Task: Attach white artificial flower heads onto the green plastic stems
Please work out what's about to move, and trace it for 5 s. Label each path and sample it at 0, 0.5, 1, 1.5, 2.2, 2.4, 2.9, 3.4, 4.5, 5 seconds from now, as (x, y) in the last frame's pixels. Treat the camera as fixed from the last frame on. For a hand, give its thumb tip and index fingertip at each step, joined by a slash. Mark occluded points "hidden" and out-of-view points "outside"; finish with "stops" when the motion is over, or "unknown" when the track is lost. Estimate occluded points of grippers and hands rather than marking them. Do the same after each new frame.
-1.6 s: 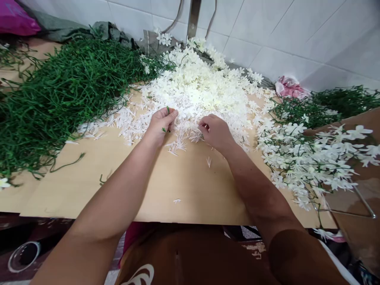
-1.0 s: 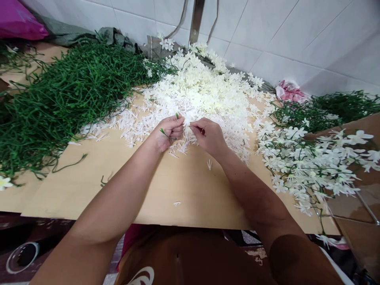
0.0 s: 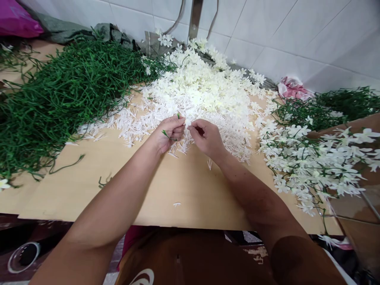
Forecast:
green plastic stem: (171, 125) (172, 126) (175, 127) (178, 124) (174, 126) (172, 125) (178, 127) (177, 126) (180, 127) (188, 128)
white artificial flower head: (188, 123) (188, 123) (190, 124) (193, 125) (190, 123) (190, 123) (194, 123) (192, 121) (194, 127) (197, 124)
left hand: (191, 120)/(179, 124) (190, 122)/(181, 123) (190, 123)/(184, 124) (192, 123)/(189, 122) (190, 123)/(183, 122) (189, 124)/(183, 122) (192, 125)/(187, 122) (192, 124)/(186, 122) (192, 127)/(187, 125) (193, 129)/(193, 131)
right hand: (190, 128)/(191, 133) (192, 129)/(193, 133) (193, 130)/(195, 134) (195, 130)/(199, 135) (186, 129)/(194, 128) (188, 126)/(191, 131) (189, 124)/(191, 132) (190, 126)/(194, 130) (191, 129)/(189, 126) (195, 123)/(199, 127)

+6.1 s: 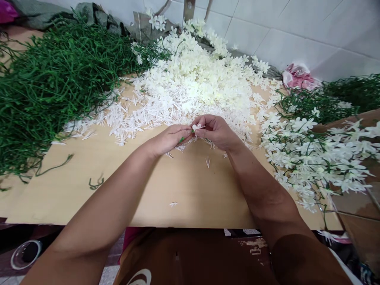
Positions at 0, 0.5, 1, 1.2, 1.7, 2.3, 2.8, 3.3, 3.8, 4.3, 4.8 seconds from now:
green plastic stem: (186, 137) (186, 142) (189, 145) (189, 148) (182, 145) (176, 140) (179, 142) (175, 144) (183, 127) (164, 98) (157, 108)
white artificial flower head: (197, 127) (196, 131) (198, 137) (198, 142) (198, 135) (194, 127) (196, 129) (191, 134) (194, 121) (190, 103) (182, 114)
left hand: (194, 132)/(183, 141) (195, 139)/(184, 147) (196, 141)/(185, 149) (196, 145)/(188, 152) (198, 137)/(190, 147) (194, 126)/(188, 136) (198, 127)/(187, 137) (197, 136)/(186, 142) (193, 115)/(186, 125) (162, 93)/(162, 104) (161, 99)/(159, 103)
right hand: (194, 133)/(200, 130) (195, 138)/(197, 135) (195, 146)/(199, 139) (195, 152)/(199, 143) (195, 143)/(196, 134) (195, 129)/(196, 127) (194, 132)/(195, 129) (189, 144)/(194, 135) (194, 120)/(201, 120) (188, 118)/(195, 121) (189, 133)/(186, 134)

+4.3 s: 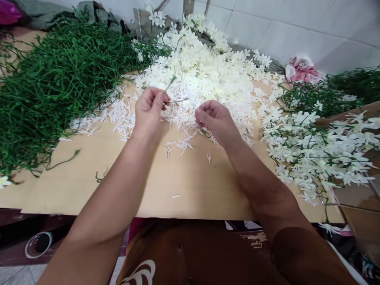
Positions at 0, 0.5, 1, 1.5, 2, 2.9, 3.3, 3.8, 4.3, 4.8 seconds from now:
green plastic stem: (166, 93) (159, 104) (156, 101) (176, 110) (172, 108) (177, 112) (177, 111) (178, 111) (181, 112) (183, 114)
white artificial flower head: (191, 98) (184, 109) (188, 114) hidden hidden hidden hidden hidden hidden hidden
white artificial flower head: hidden hidden (189, 103) (187, 106) (183, 103) (184, 110) (180, 105) (185, 107) (186, 109) (187, 110)
left hand: (164, 88)/(163, 100) (162, 95)/(161, 98) (162, 86)/(159, 106) (186, 112)/(185, 104) (177, 109)/(170, 114) (184, 114)/(178, 115) (187, 113)/(179, 114) (183, 107)/(179, 119) (186, 111)/(183, 121) (186, 114)/(185, 123)
right hand: (189, 112)/(197, 115) (190, 129)/(188, 130) (193, 108)/(188, 100) (187, 110)/(190, 113) (190, 105)/(184, 106) (187, 108)/(184, 113) (182, 111)/(184, 110) (182, 110)/(188, 109) stops

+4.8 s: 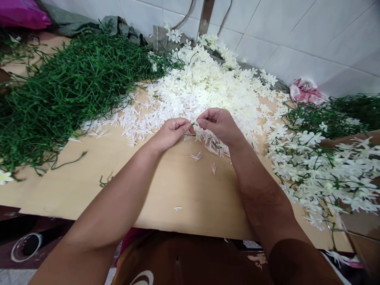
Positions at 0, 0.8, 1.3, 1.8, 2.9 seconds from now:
green plastic stem: (192, 125) (187, 129) (188, 132) (186, 132) (189, 129)
white artificial flower head: (196, 121) (191, 127) (192, 129) (189, 128) (192, 127)
right hand: (194, 123)/(197, 123) (187, 131)/(194, 128) (188, 135)/(195, 130) (186, 132)/(195, 128) (190, 129)/(194, 127)

